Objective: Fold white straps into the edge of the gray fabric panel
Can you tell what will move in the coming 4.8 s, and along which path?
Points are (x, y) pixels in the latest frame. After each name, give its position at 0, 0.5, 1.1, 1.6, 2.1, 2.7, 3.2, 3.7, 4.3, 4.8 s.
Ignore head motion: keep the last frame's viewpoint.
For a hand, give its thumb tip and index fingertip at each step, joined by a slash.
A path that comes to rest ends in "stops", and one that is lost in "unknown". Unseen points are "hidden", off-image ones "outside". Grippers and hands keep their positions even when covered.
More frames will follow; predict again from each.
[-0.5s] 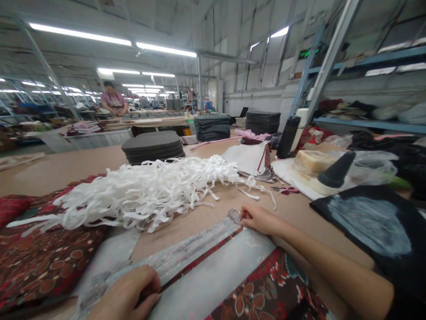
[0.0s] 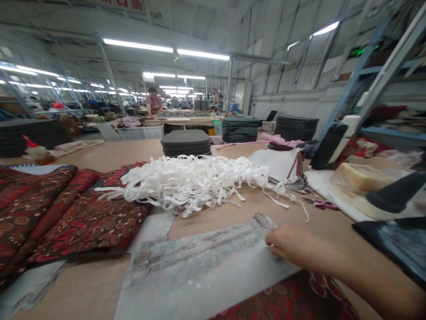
gray fabric panel with red patterned side: (210, 274) (215, 273) (222, 270) (219, 263) (211, 278) stops
white strap: hidden hidden hidden hidden (207, 188) (267, 146) (233, 187) (201, 237) (195, 265) (196, 262)
right hand: (270, 252)/(272, 261) (228, 253)/(228, 258) (218, 234)/(222, 243) (172, 250)/(156, 250) (207, 188)/(211, 191) (276, 141)/(278, 146) (239, 173)/(232, 172) (237, 224)/(239, 232) (235, 247)/(238, 253) unknown

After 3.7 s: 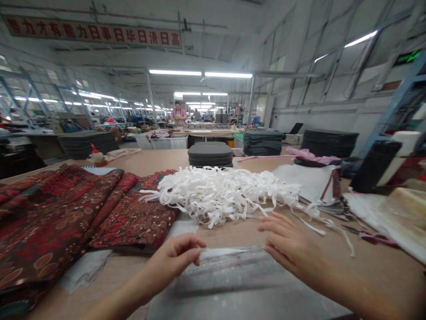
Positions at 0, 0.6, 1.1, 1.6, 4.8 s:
gray fabric panel with red patterned side: (240, 289) (240, 289) (240, 289) (240, 289) (254, 286)
white strap: (230, 251) (220, 280) (222, 276) (227, 278) (258, 268)
left hand: (203, 256)/(205, 251) (174, 279)/(173, 290) (167, 290)/(173, 293) (163, 293)/(170, 291) unknown
right hand: (268, 243)/(269, 253) (262, 269)/(266, 277) unknown

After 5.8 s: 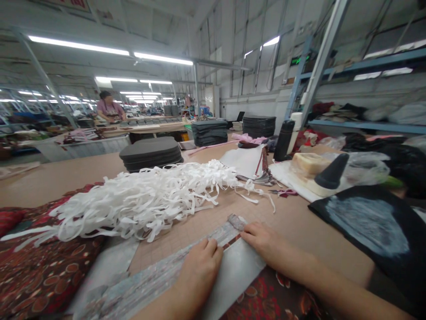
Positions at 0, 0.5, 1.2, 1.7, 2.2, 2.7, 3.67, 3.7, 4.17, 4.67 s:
gray fabric panel with red patterned side: (226, 271) (192, 289) (180, 306) outside (178, 283) (179, 280) (179, 273) (179, 273) (184, 279) (184, 299)
left hand: (217, 258)/(222, 257) (160, 302)/(179, 285) outside/(145, 314) outside outside outside outside outside outside outside

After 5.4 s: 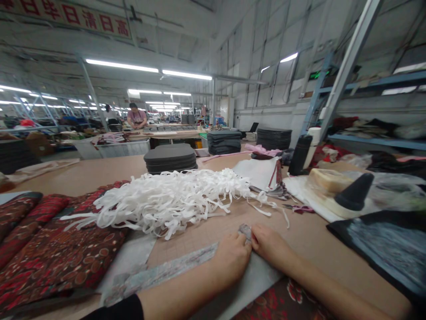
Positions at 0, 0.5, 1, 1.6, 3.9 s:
gray fabric panel with red patterned side: (240, 286) (242, 286) (237, 294) (235, 293) (203, 274)
right hand: (255, 237)/(252, 241) (258, 235)/(258, 240) (255, 235)/(257, 241) (256, 236)/(257, 239) (162, 193)/(162, 195)

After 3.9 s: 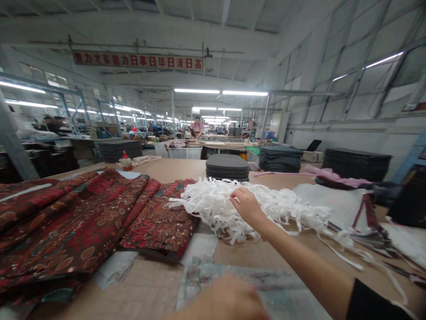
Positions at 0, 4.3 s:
white strap: (231, 197) (253, 299)
right hand: (232, 199)/(231, 200) (315, 299)/(322, 309)

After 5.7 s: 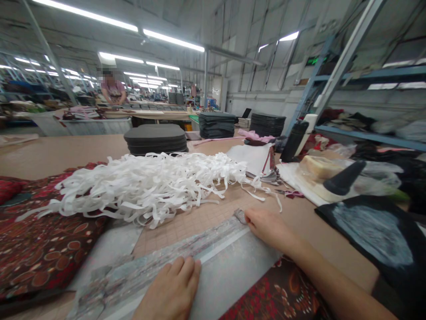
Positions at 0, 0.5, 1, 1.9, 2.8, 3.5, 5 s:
gray fabric panel with red patterned side: (213, 271) (213, 271) (213, 271) (237, 264) (240, 262) (238, 264) (192, 289)
white strap: (210, 252) (185, 270) (209, 253) (249, 229) (250, 223) hidden hidden
right hand: (251, 223)/(248, 226) (255, 236)/(244, 241) (262, 232)/(261, 237) (262, 232)/(261, 234) (257, 223)/(251, 220) (254, 237)/(246, 236) (219, 267)/(214, 272)

